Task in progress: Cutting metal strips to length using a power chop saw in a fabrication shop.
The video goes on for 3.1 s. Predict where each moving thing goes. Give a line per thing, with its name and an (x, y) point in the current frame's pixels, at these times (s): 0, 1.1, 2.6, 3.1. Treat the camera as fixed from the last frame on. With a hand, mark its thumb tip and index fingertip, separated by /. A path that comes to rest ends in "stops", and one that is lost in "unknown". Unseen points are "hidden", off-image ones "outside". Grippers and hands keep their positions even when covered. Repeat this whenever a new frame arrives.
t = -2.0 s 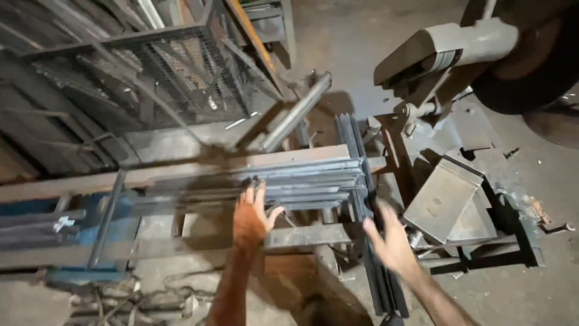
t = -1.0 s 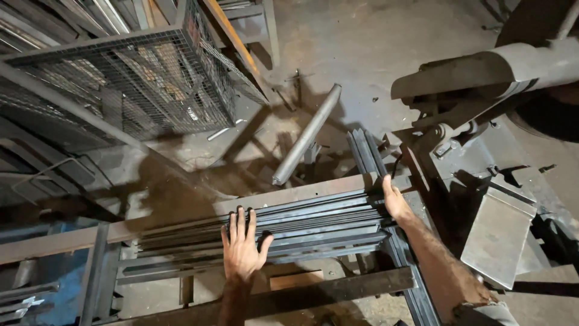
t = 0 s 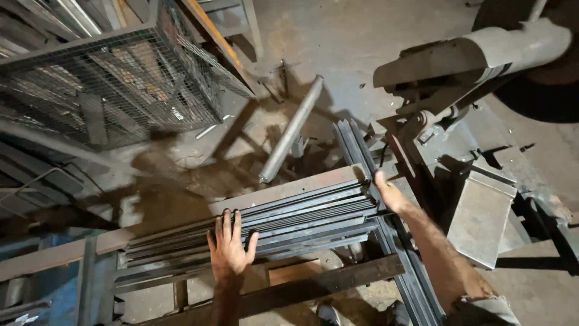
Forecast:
grey steel angle strip: hidden hidden (310, 219) (355, 241)
left hand: (257, 234)/(236, 212) (274, 260)/(267, 246) (277, 237)/(280, 230) (316, 260)/(319, 255)
right hand: (382, 173)/(372, 180) (386, 212)/(388, 214) (424, 273)/(415, 264) (466, 302)/(458, 287)

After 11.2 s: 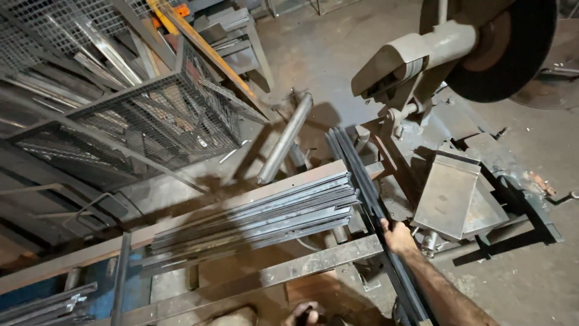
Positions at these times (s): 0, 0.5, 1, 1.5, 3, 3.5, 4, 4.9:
dark steel angle strip: (380, 222) (377, 213) (380, 214) (385, 213) outside outside outside (577, 114)
left hand: (314, 311)/(315, 304) (307, 302)/(308, 293) (299, 289)/(301, 282) (268, 239)/(271, 229) outside outside outside (551, 74)/(567, 72)
right hand: (381, 218)/(387, 224) (391, 228)/(391, 218) (392, 239)/(393, 223) (416, 305)/(425, 279) outside unknown

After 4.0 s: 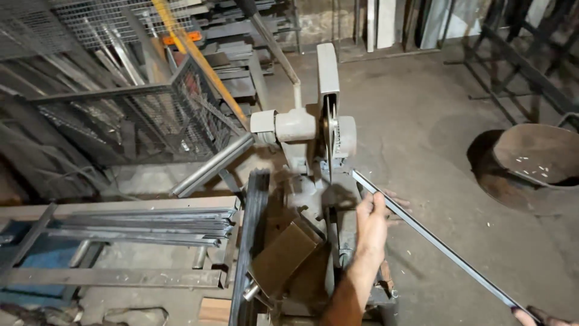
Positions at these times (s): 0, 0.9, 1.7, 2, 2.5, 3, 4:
dark steel angle strip: (439, 245) (429, 225) (433, 224) (431, 224) (432, 226) (430, 224) (438, 238)
left hand: (379, 191)/(393, 195) (369, 180)/(384, 182) (368, 179)/(385, 181) (367, 180)/(384, 182) (366, 181)/(384, 182) (365, 182)/(382, 184) (381, 194)/(396, 195)
right hand: (529, 300)/(543, 299) (502, 278)/(509, 280) (503, 276)/(511, 278) (504, 277)/(518, 284) (508, 280)/(517, 286) (505, 277)/(505, 277) (510, 296)/(513, 296)

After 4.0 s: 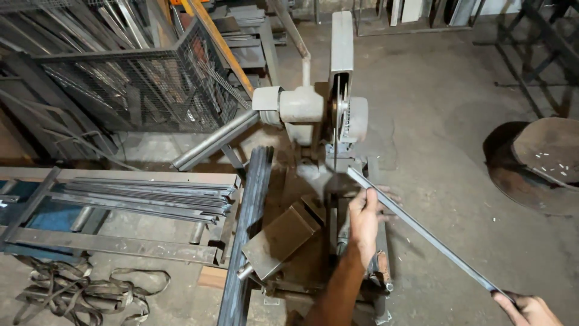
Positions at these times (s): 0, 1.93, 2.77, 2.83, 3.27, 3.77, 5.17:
dark steel angle strip: (429, 235) (419, 244) (397, 206) (396, 205) (390, 203) (387, 205) (458, 227)
left hand: (371, 188)/(387, 191) (389, 200)/(397, 201) (378, 173)/(384, 178) (378, 172)/(382, 178) (378, 171)/(382, 174) (375, 171)/(379, 174) (448, 213)/(440, 213)
right hand: (496, 297)/(499, 297) (463, 303)/(472, 306) (432, 255)/(438, 262) (429, 254)/(436, 261) (419, 253)/(425, 263) (415, 253)/(418, 258) unknown

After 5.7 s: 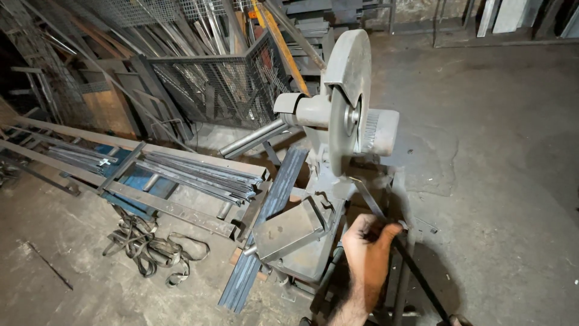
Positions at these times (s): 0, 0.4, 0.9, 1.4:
dark steel angle strip: (404, 253) (396, 245) (380, 218) (375, 214)
left hand: (397, 225)/(387, 224) (375, 207)/(381, 214) (361, 183)/(369, 189) (355, 178)/(365, 188)

